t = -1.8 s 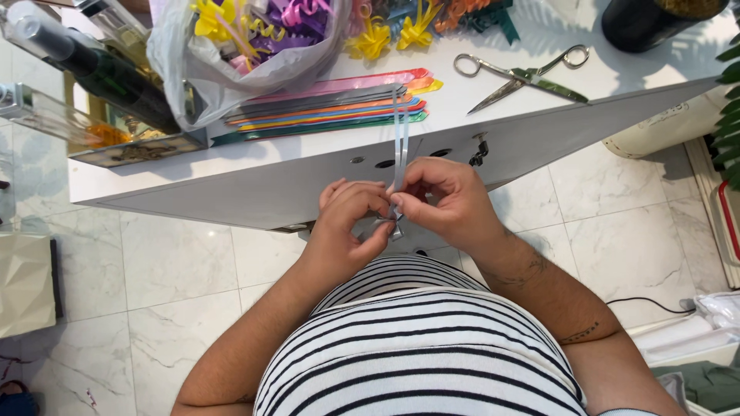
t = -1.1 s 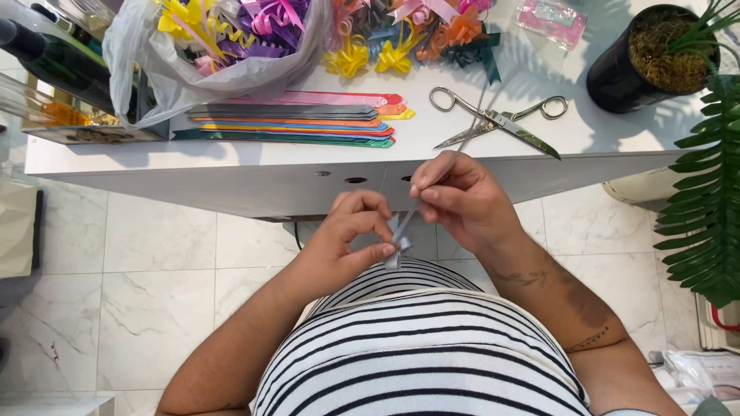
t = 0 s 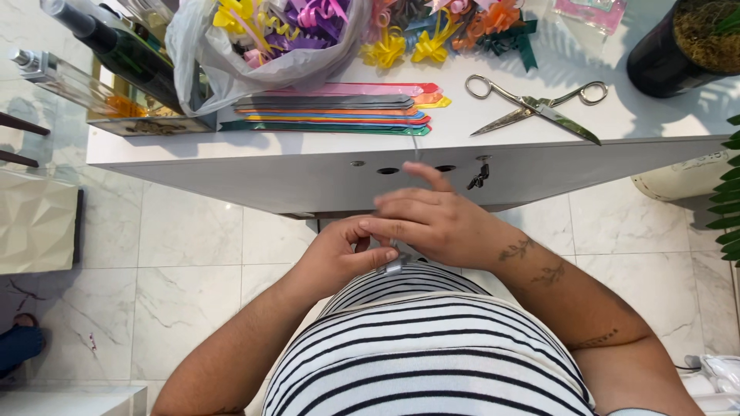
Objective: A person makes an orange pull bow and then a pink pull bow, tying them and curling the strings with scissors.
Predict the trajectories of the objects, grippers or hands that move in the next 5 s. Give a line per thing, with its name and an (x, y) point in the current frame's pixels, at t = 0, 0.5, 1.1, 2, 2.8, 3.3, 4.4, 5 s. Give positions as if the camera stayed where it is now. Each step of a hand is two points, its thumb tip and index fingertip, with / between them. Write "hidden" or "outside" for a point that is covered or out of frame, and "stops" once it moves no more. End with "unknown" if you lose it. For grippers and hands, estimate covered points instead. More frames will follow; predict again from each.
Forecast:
silver-gray ribbon pull bow: (394, 259) (360, 260) (337, 212) (338, 220) (329, 268) (360, 268) (369, 229) (376, 237)
left hand: (395, 257)/(386, 253) (365, 251)/(368, 249) (330, 209)/(335, 201) (342, 217)/(339, 213) (339, 262)/(337, 256) (357, 264)/(363, 254) (363, 224)/(365, 203) (375, 234)/(377, 208)
right hand: (386, 234)/(364, 225) (378, 226)/(366, 217) (346, 213)/(338, 207) (321, 265)/(322, 253) (342, 237)/(340, 249) (353, 240)/(356, 254) (381, 236)/(385, 237) (376, 233)/(384, 241)

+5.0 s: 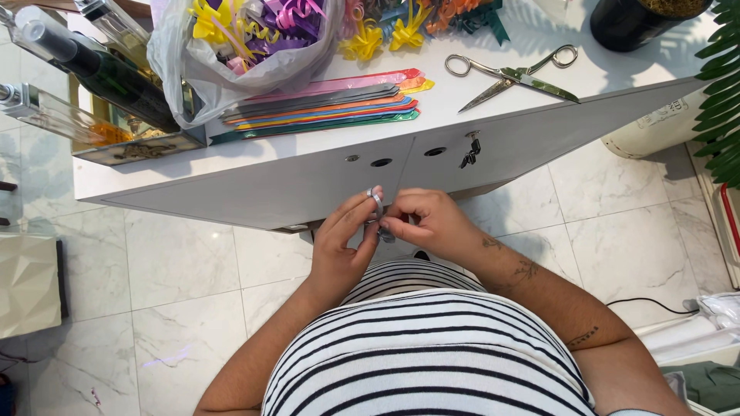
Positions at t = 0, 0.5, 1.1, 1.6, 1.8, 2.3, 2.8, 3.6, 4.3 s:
silver-gray ribbon pull bow: (383, 226) (386, 237) (371, 229) (372, 232) (373, 235) (377, 238) (389, 244) (390, 254) (392, 240)
left hand: (381, 224)/(380, 197) (376, 230)/(361, 175) (385, 229)/(375, 224) (382, 231)/(375, 227) (385, 234)/(376, 231) (381, 238)/(375, 236) (385, 239)/(382, 238) (394, 242)/(391, 240) (386, 218)/(381, 221)
right hand: (382, 222)/(391, 229) (383, 228)/(379, 226) (383, 214)/(376, 212) (388, 221)/(383, 217) (392, 222)/(385, 220) (393, 231)/(386, 231) (401, 227)/(393, 229) (404, 231)/(395, 230) (403, 226)/(401, 226)

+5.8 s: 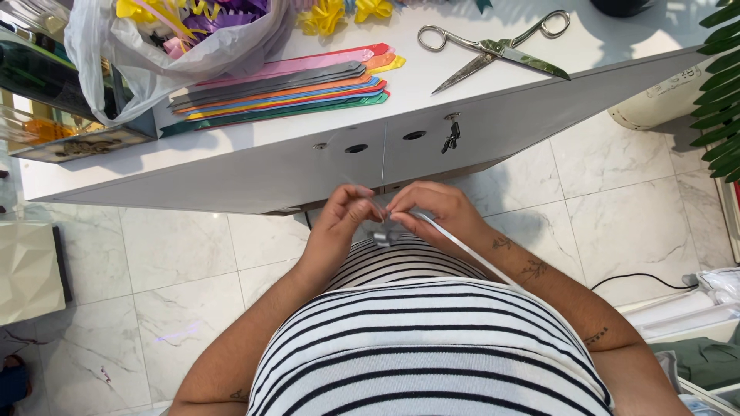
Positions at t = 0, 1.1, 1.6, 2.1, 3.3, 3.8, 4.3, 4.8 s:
silver-gray ribbon pull bow: (384, 233) (396, 246) (395, 241) (391, 237) (377, 232) (371, 236) (389, 236) (392, 227)
left hand: (366, 201)/(372, 193) (397, 241)/(390, 237) (396, 232)/(389, 230) (388, 225)/(386, 222) (389, 230)/(386, 232) (389, 237)/(384, 236) (389, 229)/(385, 226) (389, 216)/(386, 218)
right hand: (391, 216)/(394, 217) (399, 216)/(401, 220) (389, 228)/(396, 222) (393, 220)/(388, 219) (394, 224)/(393, 222) (390, 226)/(390, 224) (390, 213)/(387, 210) (475, 107)/(477, 81)

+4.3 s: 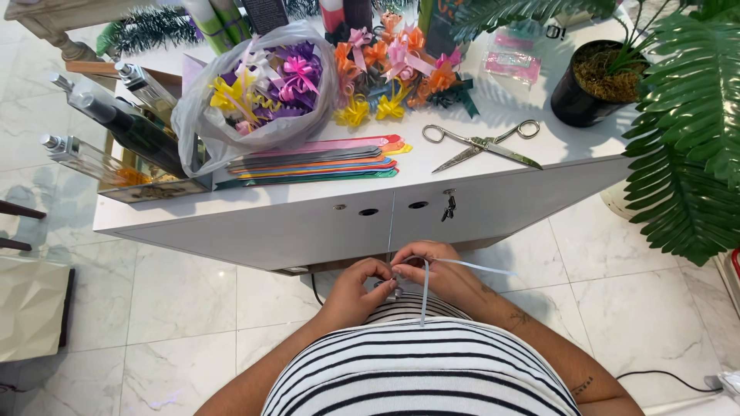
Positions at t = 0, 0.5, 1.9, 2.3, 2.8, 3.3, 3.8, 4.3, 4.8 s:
silver-gray ribbon pull bow: (393, 290) (396, 282) (393, 271) (388, 278) (386, 280) (384, 283) (345, 278) (294, 276) (323, 267)
metal scissors: (481, 144) (481, 144) (448, 246) (412, 254) (403, 263) (388, 267) (419, 254) (460, 219) (373, 262)
left hand: (393, 284)/(389, 282) (394, 272)/(391, 274) (391, 273)/(383, 273) (390, 274)/(381, 276) (384, 276)/(382, 275) (392, 281)/(383, 283) (355, 279)/(350, 282) (287, 285)/(288, 286) (323, 277)/(319, 275)
right hand: (395, 268)/(392, 266) (469, 185)/(471, 166) (429, 254)/(431, 238) (391, 273)/(406, 251) (387, 273)/(401, 263) (389, 276)/(394, 278) (429, 251)/(417, 262) (474, 220)/(443, 216) (367, 272)/(372, 257)

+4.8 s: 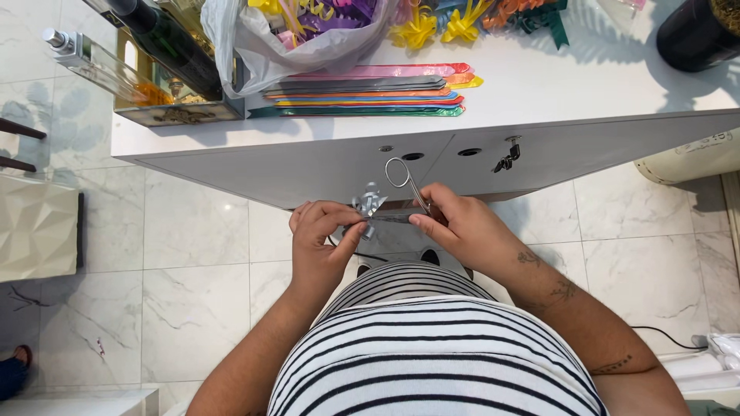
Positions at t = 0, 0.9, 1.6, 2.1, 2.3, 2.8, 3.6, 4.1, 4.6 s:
silver-gray ribbon pull bow: (368, 214) (380, 223) (379, 231) (380, 231) (382, 234) (383, 233) (385, 237) (391, 237) (386, 232)
metal scissors: (425, 213) (415, 211) (413, 215) (431, 215) (435, 216) (428, 216) (416, 219) (414, 223) (402, 220)
left hand: (367, 225)/(362, 221) (376, 227)/(375, 230) (380, 231)/(375, 200) (378, 233)/(361, 195) (381, 235)/(364, 199) (383, 237)/(369, 201) (386, 237)/(367, 233) (389, 236)/(379, 237) (384, 230)/(379, 236)
right hand: (415, 222)/(419, 206) (396, 233)/(401, 202) (385, 223)/(401, 212) (400, 216)/(424, 215) (404, 218)/(427, 217) (397, 219)/(421, 215) (384, 236)/(413, 224) (385, 232)/(405, 227) (385, 223)/(394, 228)

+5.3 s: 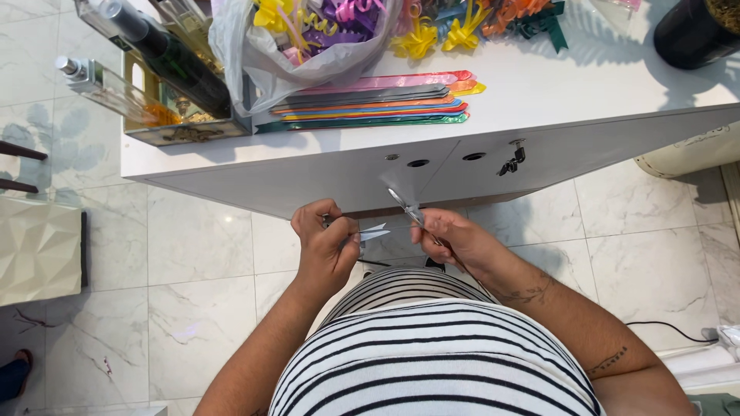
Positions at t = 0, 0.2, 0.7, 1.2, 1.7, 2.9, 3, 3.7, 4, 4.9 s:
silver-gray ribbon pull bow: (356, 235) (360, 252) (312, 261) (320, 243) (334, 265) (348, 273) (343, 271) (346, 264) (350, 263) (356, 293)
metal scissors: (422, 222) (419, 225) (479, 203) (409, 258) (389, 239) (390, 236) (395, 233) (427, 225) (451, 219) (414, 228)
left hand: (358, 238)/(351, 240) (360, 252)/(355, 254) (307, 267)/(303, 271) (317, 248)/(324, 229) (333, 247)/(338, 215) (362, 279)/(341, 209) (357, 274)/(342, 211) (354, 256)/(357, 247) (349, 255)/(353, 246) (363, 284)/(368, 278)
right hand: (426, 218)/(415, 239) (425, 210)/(408, 238) (498, 168)/(451, 198) (399, 264)/(398, 265) (376, 240)/(380, 237) (361, 258)/(357, 233) (365, 252)/(363, 226) (406, 215)/(405, 190) (465, 191)/(431, 182) (388, 253)/(388, 227)

